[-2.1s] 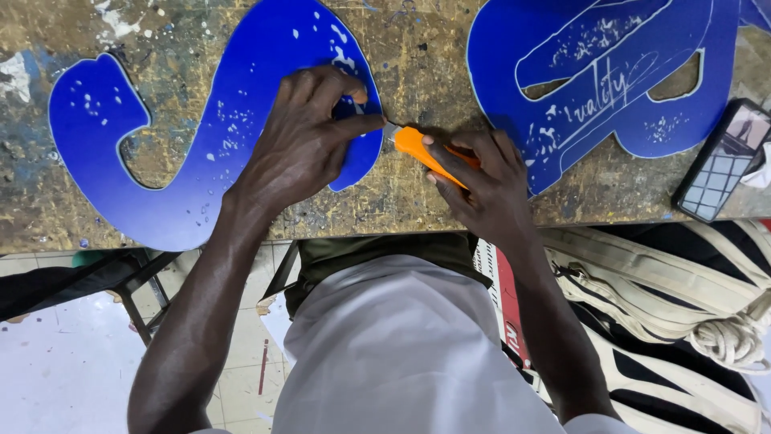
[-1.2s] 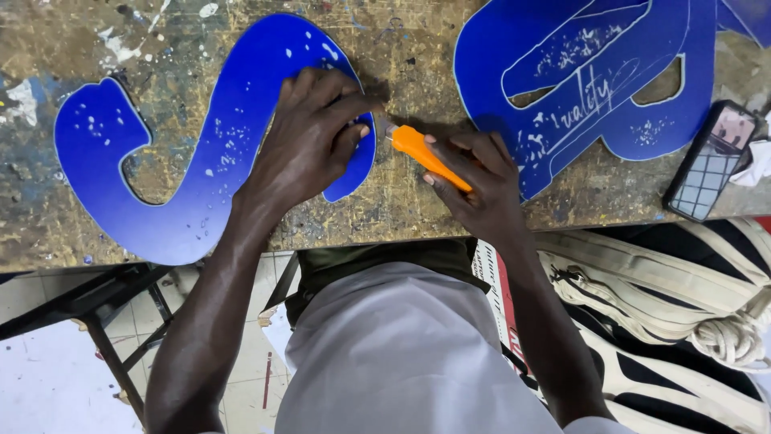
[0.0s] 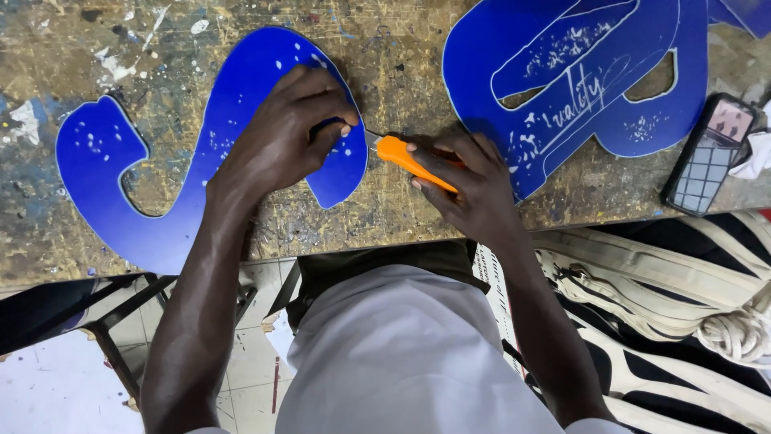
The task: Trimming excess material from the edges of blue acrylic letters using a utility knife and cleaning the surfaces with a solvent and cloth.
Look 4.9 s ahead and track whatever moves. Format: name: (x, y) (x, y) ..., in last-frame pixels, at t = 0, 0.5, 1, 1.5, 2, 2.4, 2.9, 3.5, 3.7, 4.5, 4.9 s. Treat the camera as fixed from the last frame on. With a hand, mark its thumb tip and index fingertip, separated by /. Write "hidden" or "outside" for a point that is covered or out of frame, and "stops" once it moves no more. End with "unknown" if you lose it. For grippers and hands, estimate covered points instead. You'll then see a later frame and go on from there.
orange utility knife: (413, 163) (415, 162) (415, 160) (417, 154) (433, 146) (442, 147) (461, 136) (474, 131) (475, 129) (468, 129) (388, 143)
left hand: (347, 125)/(356, 124) (347, 128)/(364, 125) (347, 131)/(368, 127) (348, 129)/(370, 122) (361, 129)/(375, 98) (389, 119)/(385, 117) (410, 60)/(406, 71) (389, 69)/(422, 55) (380, 61)/(376, 74) (349, 121)/(281, 52) (329, 133)/(334, 85)
right hand: (417, 176)/(413, 147) (419, 175)/(413, 145) (420, 171)/(412, 145) (418, 167)/(415, 138) (432, 164)/(432, 131) (440, 165)/(441, 131) (464, 153)/(465, 124) (481, 147)/(479, 116) (486, 146)/(483, 112) (448, 157)/(443, 145) (383, 170)/(369, 129)

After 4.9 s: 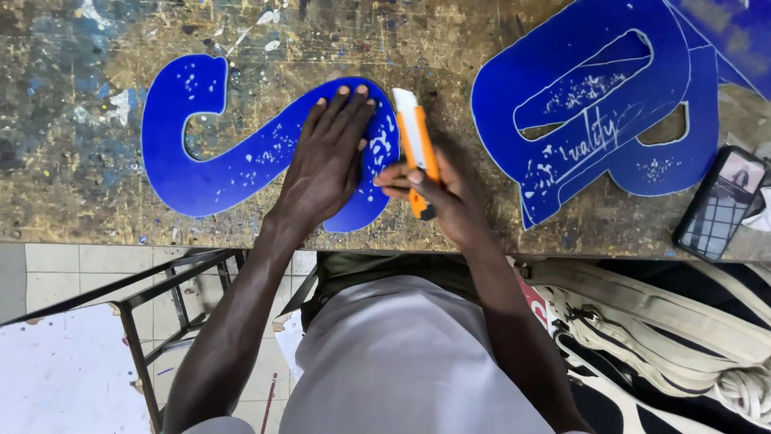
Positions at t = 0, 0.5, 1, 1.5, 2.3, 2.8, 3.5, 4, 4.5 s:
blue acrylic letter S: (267, 154) (268, 149) (250, 126) (257, 99) (257, 78) stops
orange utility knife: (417, 154) (436, 137) (441, 134) (427, 148) (382, 144) (377, 152) (368, 159) (373, 165) (374, 167)
left hand: (366, 141)/(375, 101) (353, 168)/(380, 142) (372, 180)/(345, 115) (345, 162)/(307, 114) (314, 172)/(305, 121) stops
right hand: (410, 175)/(401, 142) (424, 154)/(418, 135) (438, 158)/(446, 113) (478, 250)/(431, 121) (378, 159)/(383, 124) (371, 162)/(369, 134) (365, 177)/(358, 143) (370, 182)/(369, 152) (370, 185)/(368, 156)

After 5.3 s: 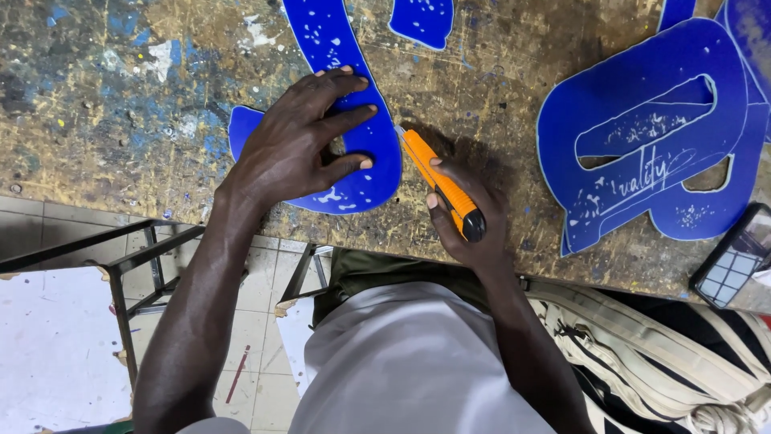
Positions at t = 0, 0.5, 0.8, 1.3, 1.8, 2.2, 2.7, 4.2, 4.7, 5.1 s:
blue acrylic letter S: (337, 61) (337, 62) (338, 61) (340, 61) (339, 61) (337, 62) (324, 53) stops
orange utility knife: (441, 181) (441, 187) (442, 190) (444, 195) (445, 201) (444, 207) (453, 187) (459, 194) (457, 201) (457, 205)
left hand: (368, 163)/(375, 108) (369, 164)/(374, 109) (370, 163)/(375, 108) (371, 163)/(375, 108) (371, 164)/(374, 108) (371, 164)/(373, 108) (378, 148)/(366, 96) (382, 140)/(365, 92) stops
right hand: (431, 198)/(438, 167) (433, 202)/(439, 173) (435, 205)/(439, 175) (435, 211)/(442, 182) (434, 216)/(443, 187) (434, 221)/(441, 193) (442, 204)/(449, 172) (449, 208)/(454, 182) (447, 217)/(455, 188) (447, 220)/(458, 193)

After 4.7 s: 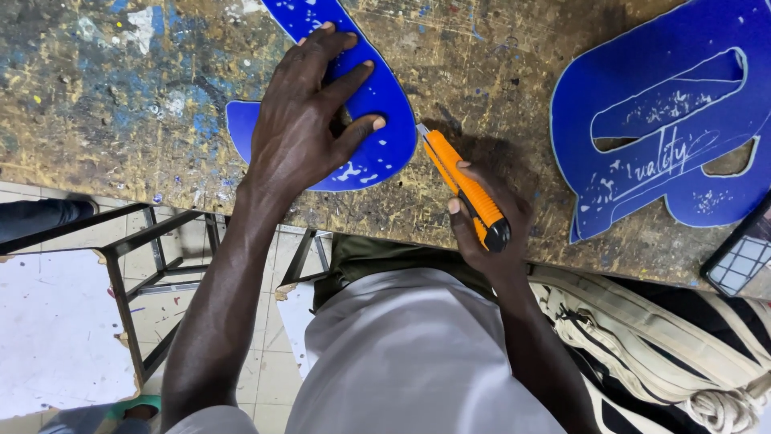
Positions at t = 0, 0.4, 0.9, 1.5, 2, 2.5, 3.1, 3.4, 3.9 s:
blue acrylic letter S: (318, 22) (319, 23) (307, 23) (306, 23) (305, 23) (305, 24) (299, 27) (293, 58) (298, 55)
orange utility knife: (464, 187) (464, 191) (480, 166) (477, 176) (476, 179) (472, 185) (478, 179) (494, 158) (493, 161)
left hand: (384, 120)/(366, 67) (387, 120)/(367, 66) (394, 104)/(367, 53) (395, 102)/(367, 53) (395, 101)/(367, 53) (395, 101)/(367, 53) (393, 95)/(366, 51) (419, 116)/(420, 90) (420, 127)/(427, 95)
right hand: (453, 203)/(462, 173) (453, 207)/(465, 178) (468, 182)/(475, 153) (468, 193)/(476, 162) (465, 194)/(477, 165) (460, 200)/(475, 172) (465, 194)/(479, 163) (483, 172)/(489, 142) (482, 178)/(493, 146)

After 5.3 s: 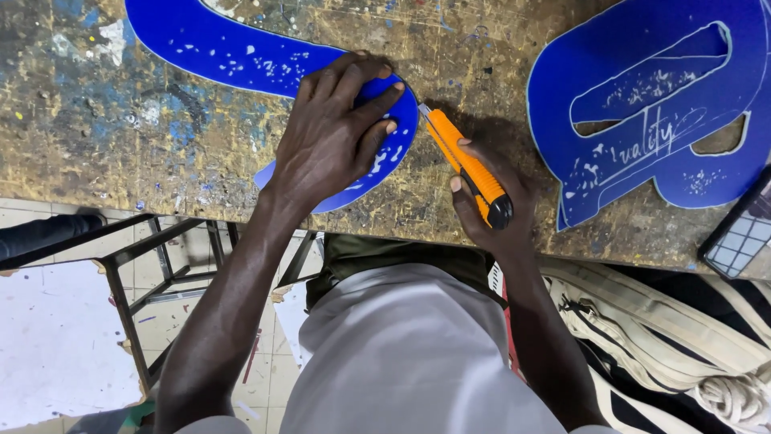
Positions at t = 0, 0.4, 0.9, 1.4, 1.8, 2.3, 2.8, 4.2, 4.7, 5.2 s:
blue acrylic letter S: (265, 61) (265, 62) (259, 77) (260, 74) (261, 74) (258, 78) (259, 88) (260, 88) (265, 79) (266, 71)
orange utility knife: (467, 165) (466, 170) (469, 149) (469, 151) (468, 158) (466, 163) (463, 165) (460, 187) (500, 178) (485, 174)
left hand: (392, 120)/(399, 89) (395, 121)/(400, 89) (397, 106)/(393, 76) (398, 100)/(393, 69) (398, 100)/(394, 69) (399, 100)/(395, 68) (399, 100)/(395, 70) (400, 99)/(395, 67) (403, 106)/(399, 73) (407, 143)/(410, 121)
right hand: (456, 179)/(464, 149) (455, 186)/(465, 155) (458, 165)/(466, 134) (457, 167)/(466, 136) (455, 173)/(469, 141) (451, 178)/(466, 147) (450, 179)/(464, 149) (446, 198)/(463, 169) (494, 197)/(516, 161) (475, 192)/(489, 156)

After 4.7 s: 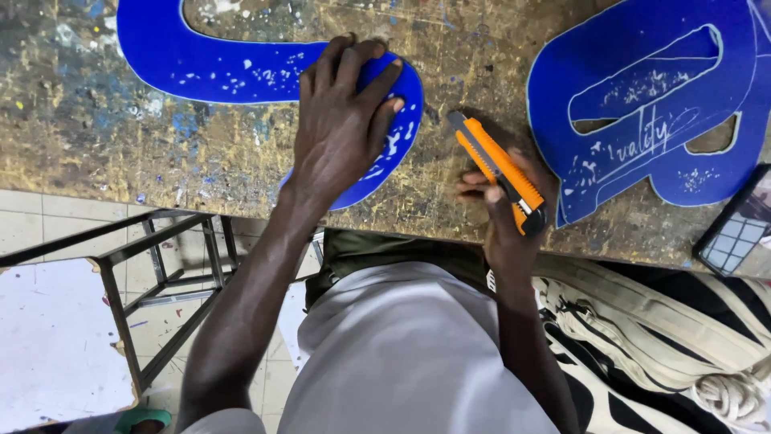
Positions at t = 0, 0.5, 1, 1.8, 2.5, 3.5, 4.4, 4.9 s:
orange utility knife: (499, 171) (484, 167) (453, 168) (452, 168) (454, 166) (454, 169) (456, 163) (460, 157)
left hand: (402, 99)/(397, 67) (407, 136)/(409, 115) (402, 139)/(407, 118) (402, 143)/(408, 122) (405, 139)/(418, 122) (402, 142)/(411, 120) (403, 140)/(415, 132) (401, 145)/(421, 119)
right hand: (493, 189)/(514, 154) (474, 185)/(488, 149) (453, 178)/(452, 148) (455, 173)/(450, 149) (451, 177)/(457, 148) (458, 176)/(451, 149) (454, 173)/(455, 142) (458, 169)/(460, 137)

